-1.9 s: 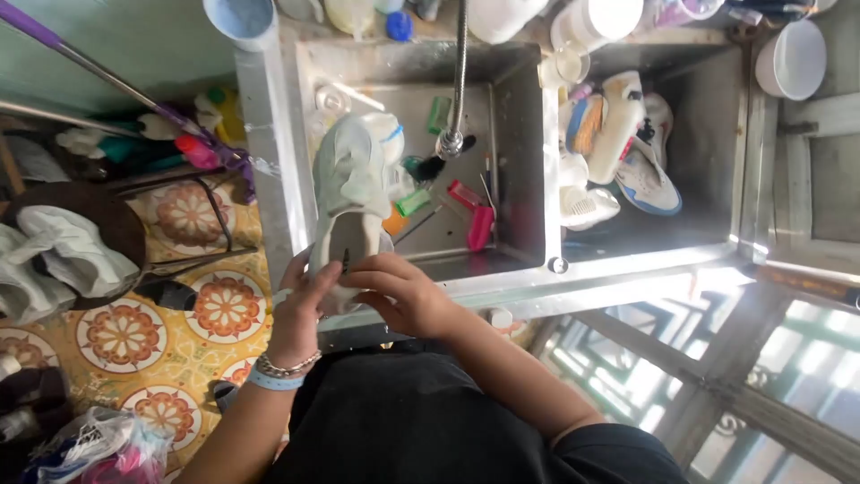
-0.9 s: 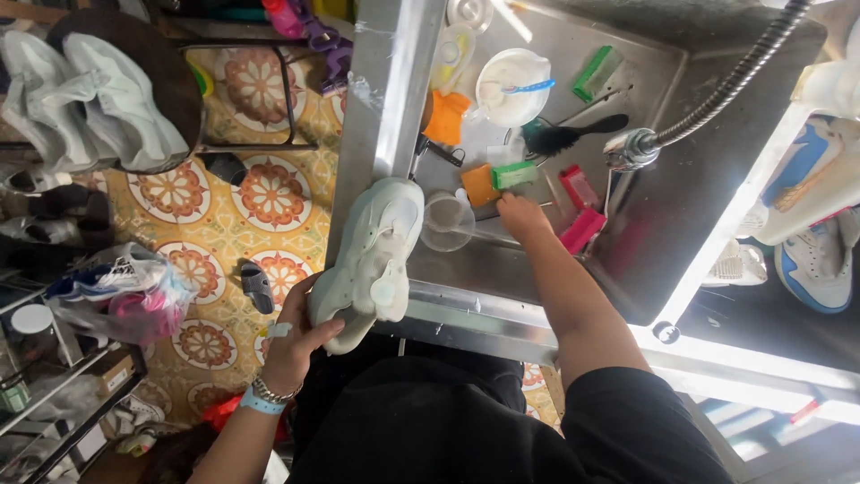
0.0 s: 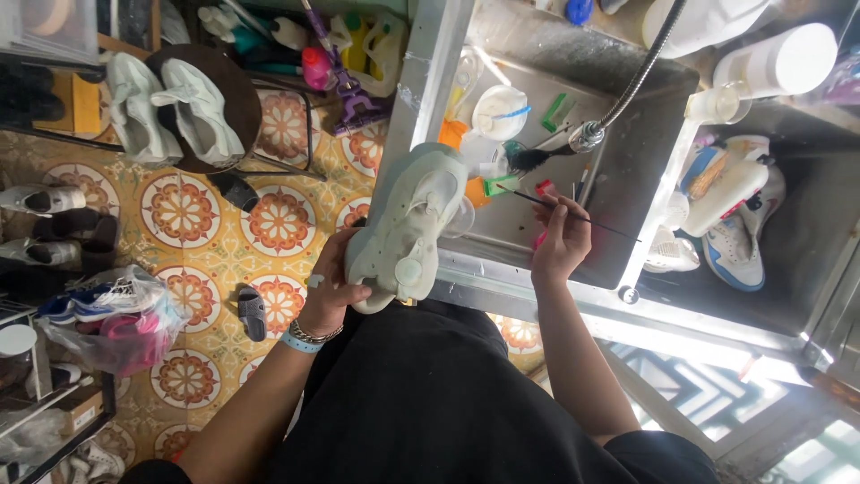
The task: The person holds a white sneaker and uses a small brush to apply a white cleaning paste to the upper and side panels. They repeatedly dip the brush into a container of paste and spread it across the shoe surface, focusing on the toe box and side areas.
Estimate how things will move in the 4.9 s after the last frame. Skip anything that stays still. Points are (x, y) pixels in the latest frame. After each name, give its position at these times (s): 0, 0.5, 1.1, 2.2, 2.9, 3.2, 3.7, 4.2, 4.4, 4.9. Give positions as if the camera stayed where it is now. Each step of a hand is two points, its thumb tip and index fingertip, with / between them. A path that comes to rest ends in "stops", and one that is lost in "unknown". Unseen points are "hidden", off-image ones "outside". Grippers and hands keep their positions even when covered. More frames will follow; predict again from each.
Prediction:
white sneaker: (406, 229) (340, 226) (337, 215) (331, 256) (293, 284) (303, 288) (332, 284) (329, 304) (334, 310) (347, 298)
thin dark paintbrush: (567, 214) (548, 237) hidden (557, 142) (440, 264) (449, 276) (507, 260) (475, 205) (483, 207) (536, 210)
clear plastic cup of pale paste: outside outside outside (506, 136) (414, 254) (418, 254) stops
left hand: (376, 291)/(358, 230) (313, 284)/(297, 237) (310, 277)/(313, 265) (318, 321)/(303, 291) (269, 352)/(258, 310) (279, 352)/(266, 308) (315, 350)/(298, 311) (318, 377)/(302, 337) (327, 383)/(310, 343) (340, 365)/(310, 326)
right hand: (563, 207)/(560, 202) (564, 249)/(558, 239) (567, 105)/(546, 115) (539, 151)/(532, 170) (424, 272)/(427, 282) (423, 272)/(436, 280) (491, 246)/(495, 246) (473, 212)/(475, 215) (488, 220)/(488, 221) (535, 207)/(528, 206)

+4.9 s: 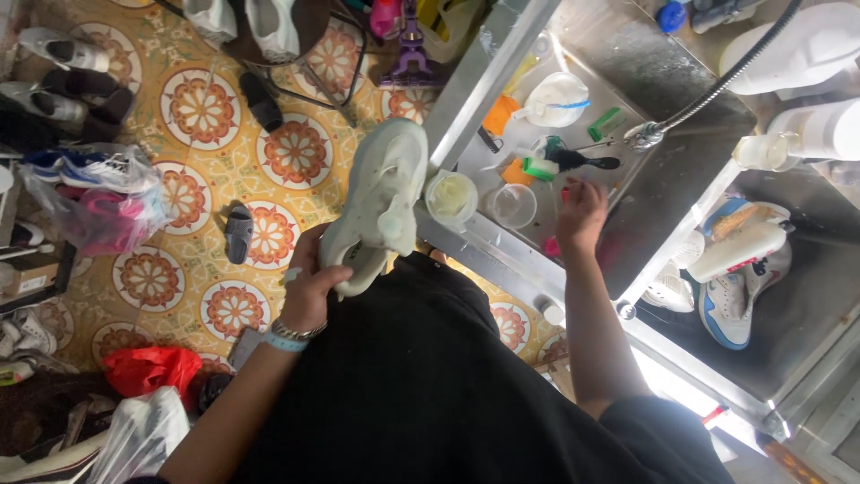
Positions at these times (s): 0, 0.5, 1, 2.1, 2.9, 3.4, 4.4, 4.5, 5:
white sneaker: (376, 206) (374, 198) (377, 210) (405, 216) (390, 227) (405, 224) (385, 217) (389, 216) (403, 216)
thin dark paintbrush: (578, 188) (499, 213) (544, 231) (533, 239) (536, 230) (511, 235) (538, 234) (536, 235) (534, 244)
left hand: (351, 267)/(331, 223) (343, 263)/(324, 212) (344, 266)/(328, 216) (367, 273)/(349, 220) (358, 276)/(340, 230) (367, 276)/(352, 224) (359, 273)/(334, 218) (361, 273)/(337, 215) (371, 274)/(349, 212)
right hand: (579, 184)/(570, 183) (489, 206)/(492, 199) (554, 228)/(555, 226) (562, 252)/(559, 249) (541, 226)/(543, 222) (529, 248)/(526, 247) (547, 230)/(547, 228) (551, 234)/(553, 230) (544, 241)/(547, 238)

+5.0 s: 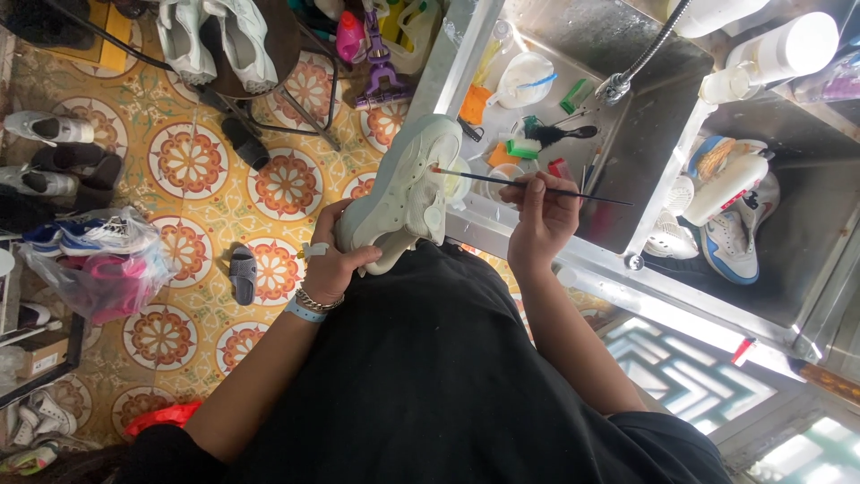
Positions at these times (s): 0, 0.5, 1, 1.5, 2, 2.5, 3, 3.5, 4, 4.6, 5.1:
white sneaker: (403, 192) (382, 191) (383, 195) (402, 193) (391, 194) (388, 201) (404, 198) (397, 194) (378, 193) stops
thin dark paintbrush: (529, 186) (517, 179) (524, 181) (521, 190) (518, 181) (525, 184) (505, 171) (510, 190) (488, 182) (486, 172) (490, 172)
left hand: (383, 251)/(352, 200) (372, 248)/(333, 205) (373, 253)/(335, 208) (384, 253)/(350, 203) (377, 250)/(342, 205) (372, 254)/(340, 211) (378, 252)/(354, 208) (374, 250)/(350, 206) (364, 249)/(334, 212) (360, 246)/(331, 210) (358, 245)/(331, 211)
right hand: (538, 181)/(540, 177) (523, 174)/(527, 172) (528, 176)/(529, 173) (525, 183)/(528, 179) (516, 175)/(519, 176) (530, 179)/(531, 178) (527, 175)/(531, 174) (506, 181)/(506, 184) (481, 178)/(477, 178) (476, 168)/(476, 166) (480, 166)/(481, 165)

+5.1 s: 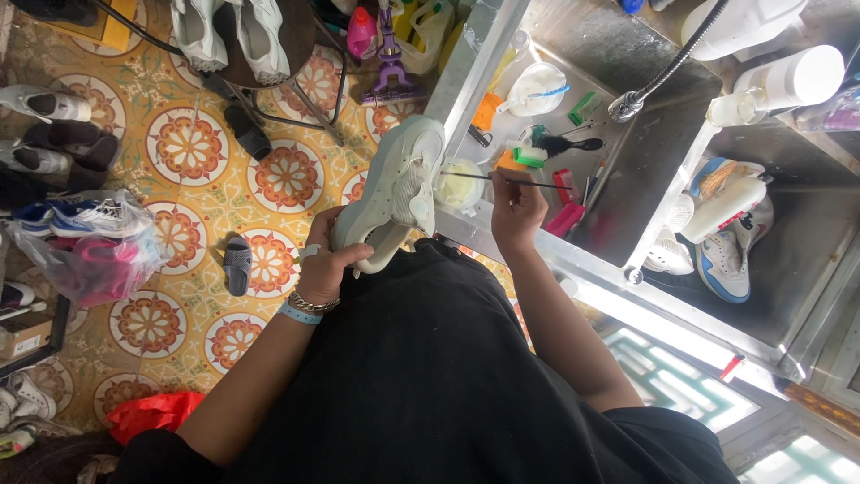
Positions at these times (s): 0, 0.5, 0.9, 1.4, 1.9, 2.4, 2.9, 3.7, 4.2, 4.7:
white sneaker: (392, 192) (397, 193) (397, 196) (401, 196) (398, 192) (400, 196) (411, 202) (413, 202) (385, 192) (392, 176)
thin dark paintbrush: (508, 180) (502, 183) (519, 191) (512, 190) (491, 188) (506, 182) (543, 190) (513, 198) (503, 194) (546, 197)
left hand: (373, 245)/(345, 209) (380, 248)/(351, 210) (379, 251)/(351, 210) (380, 248)/(352, 209) (377, 245)/(350, 206) (377, 248)/(352, 208) (387, 253)/(363, 210) (388, 257)/(363, 211) (381, 249)/(336, 207) (399, 231)/(355, 207)
right hand: (498, 174)/(500, 173) (489, 175)/(488, 175) (511, 181)/(510, 181) (507, 181)/(506, 182) (477, 182)/(478, 180) (500, 178)/(500, 178) (550, 184)/(551, 183) (529, 197)/(532, 200) (491, 189)/(492, 186) (566, 192)/(564, 191)

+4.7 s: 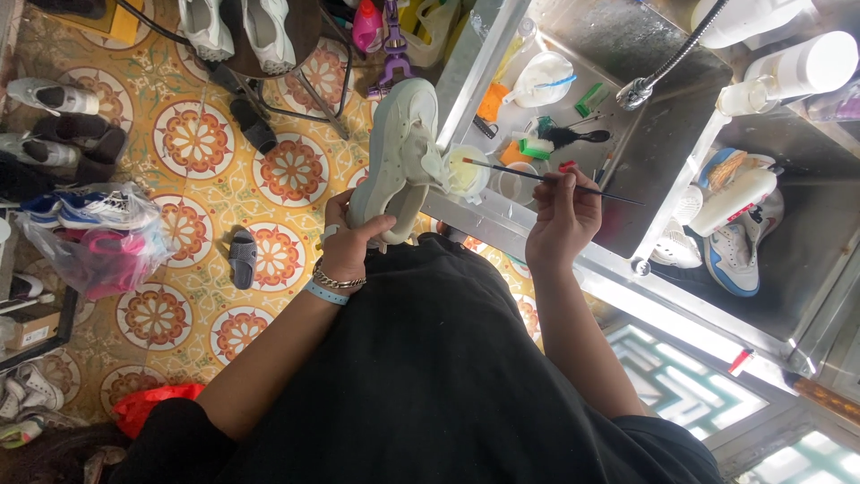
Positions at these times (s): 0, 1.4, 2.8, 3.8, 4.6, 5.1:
white sneaker: (396, 161) (441, 137) (450, 153) (392, 156) (430, 160) (426, 158)
thin dark paintbrush: (551, 181) (573, 208) (572, 229) (513, 183) (560, 174) (580, 196)
left hand: (403, 216)/(359, 192) (405, 228)/(395, 162) (405, 242)/(416, 184) (374, 228)/(355, 193) (414, 234)/(373, 178) (409, 233)/(365, 176)
right hand: (572, 176)/(570, 174) (609, 200)/(605, 194) (598, 228)/(601, 228) (499, 175)/(498, 175) (575, 171)/(577, 169) (591, 192)/(591, 189)

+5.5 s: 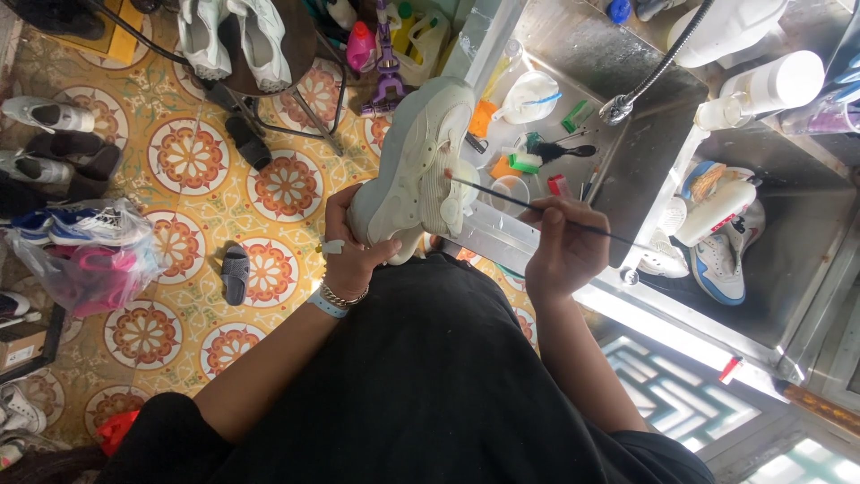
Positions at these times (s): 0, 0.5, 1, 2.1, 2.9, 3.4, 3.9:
white sneaker: (415, 169) (395, 166) (380, 171) (393, 149) (382, 160) (397, 153) (411, 147)
thin dark paintbrush: (551, 214) (546, 206) (498, 186) (540, 211) (499, 188) (529, 201) (519, 200)
left hand: (401, 243)/(356, 189) (395, 231)/(344, 188) (393, 228)/(336, 196) (407, 201)/(348, 180) (388, 212)/(336, 186) (404, 211)/(348, 171) (412, 210)/(358, 167)
right hand: (554, 208)/(556, 210) (550, 199)/(550, 198) (495, 179)/(498, 182) (539, 200)/(540, 207) (486, 184)/(489, 185) (535, 190)/(534, 196) (533, 197)/(536, 205)

